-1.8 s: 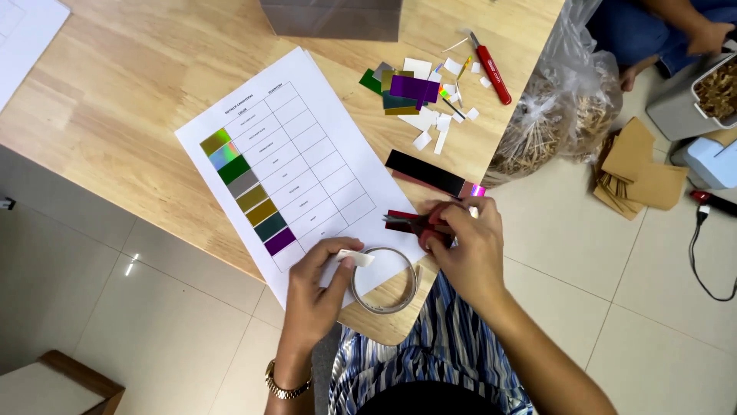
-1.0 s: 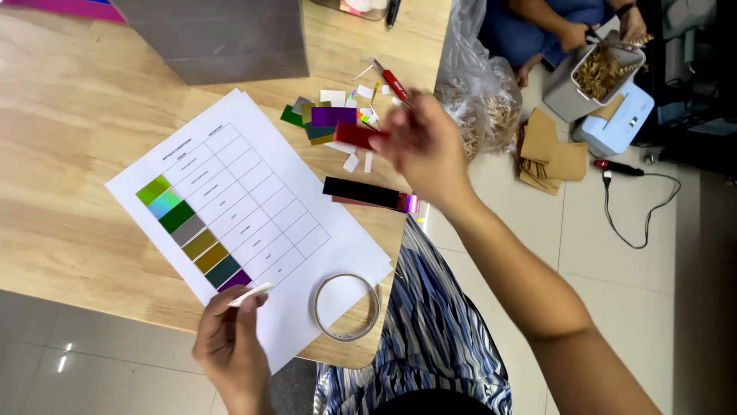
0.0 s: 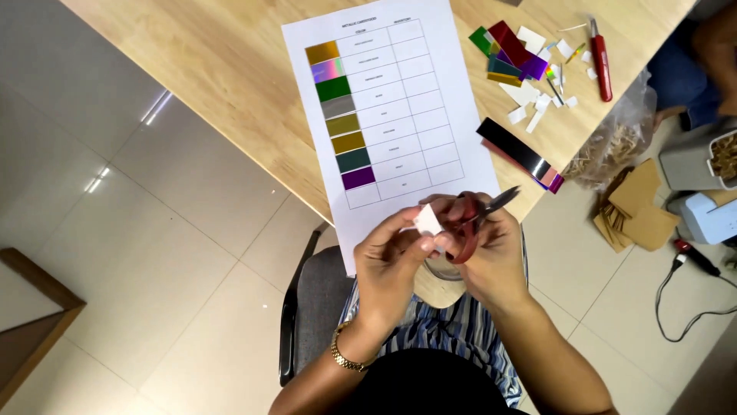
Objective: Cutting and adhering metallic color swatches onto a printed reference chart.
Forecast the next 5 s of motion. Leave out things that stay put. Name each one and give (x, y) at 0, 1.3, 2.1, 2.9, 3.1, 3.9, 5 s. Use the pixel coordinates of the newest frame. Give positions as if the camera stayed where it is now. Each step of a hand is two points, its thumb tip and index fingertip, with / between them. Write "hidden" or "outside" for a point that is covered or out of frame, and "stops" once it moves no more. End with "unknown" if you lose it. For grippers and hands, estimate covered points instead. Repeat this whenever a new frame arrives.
red-handled scissors: (476, 216) (407, 195) (416, 185) (414, 186) (410, 184) (521, 255) (555, 297)
small red metallic swatch with white back: (427, 220) (353, 190) (354, 192) (353, 200) (321, 215) (511, 270) (535, 238)
left hand: (433, 240)/(420, 211) (346, 229)/(352, 201) (345, 228)/(354, 196) (352, 208)/(284, 168) (316, 220)/(271, 188) (509, 275)/(523, 231) (529, 242)/(520, 229)
right hand: (429, 233)/(453, 218) (393, 197)/(408, 196) (401, 195)/(411, 191) (398, 195)/(409, 193) (397, 195)/(415, 195) (504, 266)/(534, 264) (552, 314)/(520, 316)

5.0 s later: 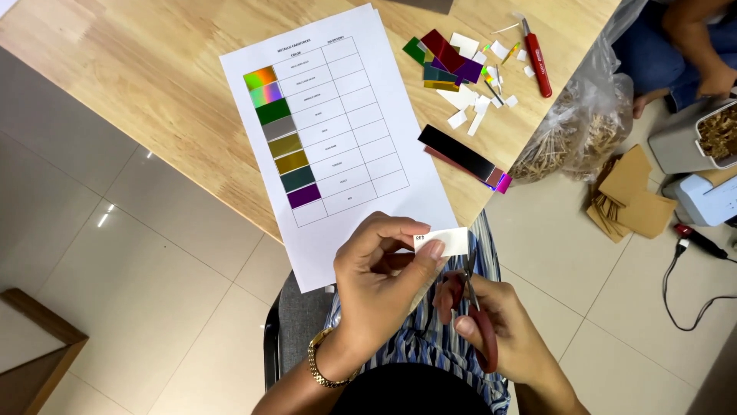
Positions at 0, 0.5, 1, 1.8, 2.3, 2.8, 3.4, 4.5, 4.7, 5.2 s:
red-handled scissors: (472, 300) (470, 297) (471, 292) (466, 274) (462, 232) (481, 215) (546, 255) (572, 290) (556, 299) (515, 307)
small red metallic swatch with white back: (442, 242) (442, 244) (446, 243) (451, 233) (443, 189) (470, 196) (506, 205) (483, 150) (515, 177) (506, 252)
left hand: (438, 247)/(426, 235) (436, 248)/(424, 236) (438, 249)/(427, 237) (445, 237)/(436, 230) (438, 191)/(431, 182) (387, 187)/(409, 185) (512, 218)/(514, 215) (485, 152)/(499, 128) (515, 184)/(524, 168) (498, 254)/(497, 236)
right hand: (459, 318)/(447, 321) (453, 313)/(451, 320) (452, 308)/(462, 322) (448, 287)/(472, 306) (444, 241)/(469, 265) (464, 220)/(496, 229) (571, 273)/(524, 298) (571, 308)/(544, 325) (548, 311)/(523, 327) (502, 327)/(501, 342)

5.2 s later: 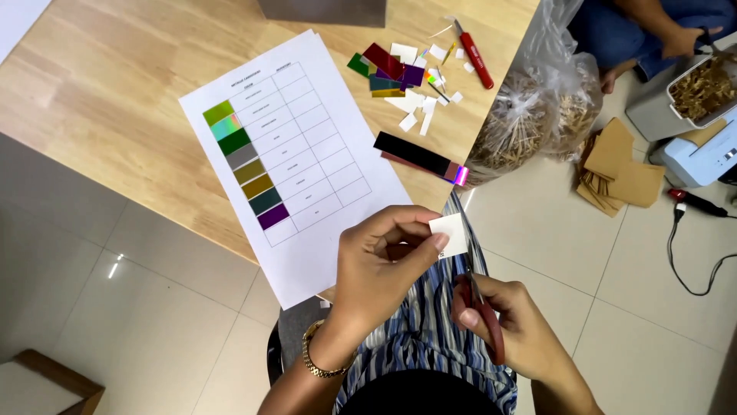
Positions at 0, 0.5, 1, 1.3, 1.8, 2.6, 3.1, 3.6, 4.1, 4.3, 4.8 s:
red-handled scissors: (473, 288) (467, 301) (466, 298) (467, 296) (463, 288) (463, 213) (450, 129) (445, 102) (451, 111) (454, 106) (482, 106)
small red metallic swatch with white back: (448, 235) (435, 240) (438, 242) (439, 238) (439, 235) (446, 172) (432, 88) (390, 79) (417, 65) (419, 60) (170, 177)
left hand: (442, 238)/(438, 222) (432, 244)/(424, 225) (433, 244)/(428, 226) (432, 241)/(427, 224) (434, 238)/(425, 219) (442, 173)/(436, 158) (429, 88)/(422, 77) (385, 72)/(384, 57) (422, 88)/(420, 53) (425, 69)/(436, 49) (182, 162)/(173, 163)
right hand: (460, 308)/(468, 324) (449, 319)/(471, 334) (448, 317)/(470, 330) (449, 312)/(469, 326) (443, 305)/(470, 322) (441, 225)/(475, 244) (430, 135)/(461, 158) (458, 97)/(436, 150) (471, 109)/(439, 161) (470, 108)/(440, 154) (479, 117)/(494, 135)

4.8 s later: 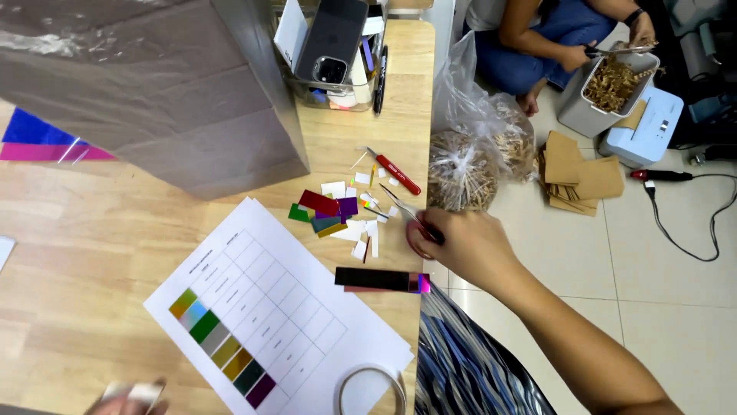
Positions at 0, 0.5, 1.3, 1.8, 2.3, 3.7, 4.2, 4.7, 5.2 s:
red-handled scissors: (415, 220) (383, 220) stops
roll of double-sided tape: (371, 394) (371, 394) (371, 394) (371, 394) (371, 394) (371, 394) (370, 403) (452, 381) outside
small red metallic swatch with white back: (144, 394) (197, 406) outside (286, 403) (289, 397) outside outside hidden hidden
right hand: (416, 232)/(436, 240) (388, 226)/(398, 217) outside (277, 403)/(261, 412) outside/(259, 413) outside outside outside outside

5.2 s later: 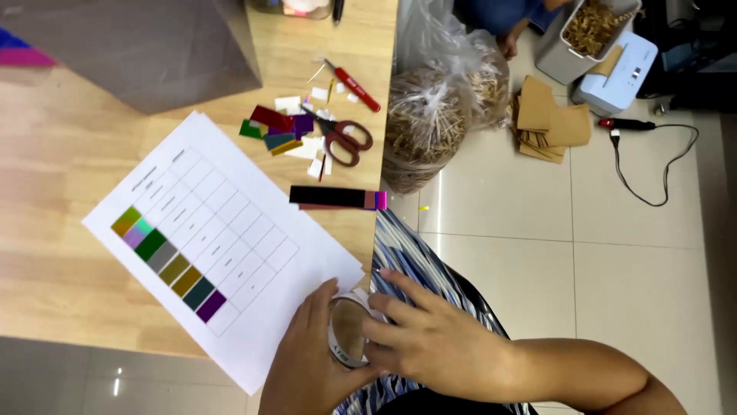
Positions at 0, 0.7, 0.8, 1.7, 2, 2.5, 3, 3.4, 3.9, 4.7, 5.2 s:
red-handled scissors: (335, 131) (325, 122) (324, 120) (404, 153) (451, 307) (425, 348) (434, 331) (431, 329) (433, 336) (327, 128) (327, 131)
roll of double-sided tape: (351, 330) (331, 354) (322, 356) (325, 401) (329, 403) (349, 396) (351, 388) (362, 375) (365, 365) (337, 371) (365, 357)
small piece of white tape: hidden hidden hidden hidden hidden (344, 352) (348, 344) (350, 329) (346, 307) (284, 315) (336, 309)
left hand: (385, 366)/(341, 285) (328, 338)/(331, 315) (318, 329)/(318, 317) outside/(276, 371) outside/(294, 362) outside/(344, 333) outside/(352, 330) outside/(368, 329) (380, 414)/(358, 299) outside/(269, 312) (386, 391)/(339, 303)
right hand: (379, 344)/(376, 350) (332, 151)/(337, 145) (331, 151)/(336, 145) (390, 166)/(389, 129) (443, 342)/(403, 298) (434, 413)/(385, 359) (432, 388)/(388, 347) (425, 380)/(385, 346) (448, 398)/(405, 325) (322, 178)/(317, 165) (324, 317)/(330, 310)

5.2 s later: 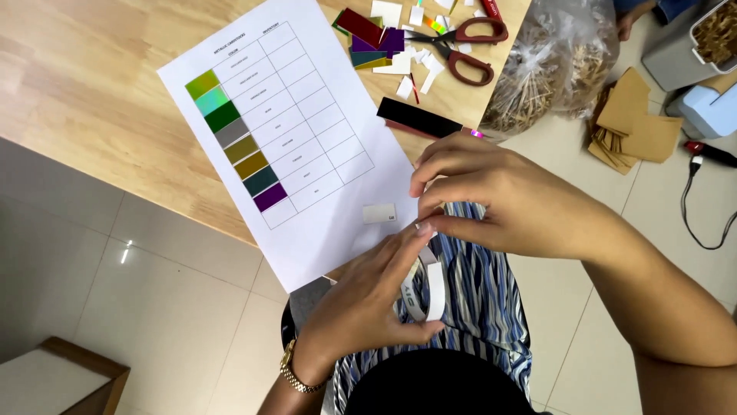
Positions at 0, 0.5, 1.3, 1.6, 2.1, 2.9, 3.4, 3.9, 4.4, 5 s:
roll of double-sided tape: (424, 288) (380, 240) (313, 185) stops
small red metallic swatch with white back: (379, 213) (379, 212) (378, 210) (386, 211) (390, 214) (395, 207) (390, 209) (415, 237) (464, 244) (475, 224)
small piece of white tape: (425, 228) (460, 215) (425, 213) (403, 208) (388, 208) (391, 203) hidden hidden hidden hidden
left hand: (442, 325)/(427, 224) (410, 262)/(373, 196) (392, 265)/(373, 225) (400, 266)/(376, 226) (389, 258)/(372, 222) (393, 263)/(373, 222) (394, 264)/(375, 224) (406, 255)/(396, 228) (467, 248)/(477, 240) (473, 245)/(483, 241)
right hand: (419, 229)/(428, 224) (471, 223)/(470, 214) (429, 222)/(430, 215) (409, 211)/(412, 208) (392, 211)/(392, 209) (376, 206)/(405, 191) (389, 208)/(389, 192) (432, 238)/(438, 236) (483, 233)/(484, 229) (481, 237)/(486, 223)

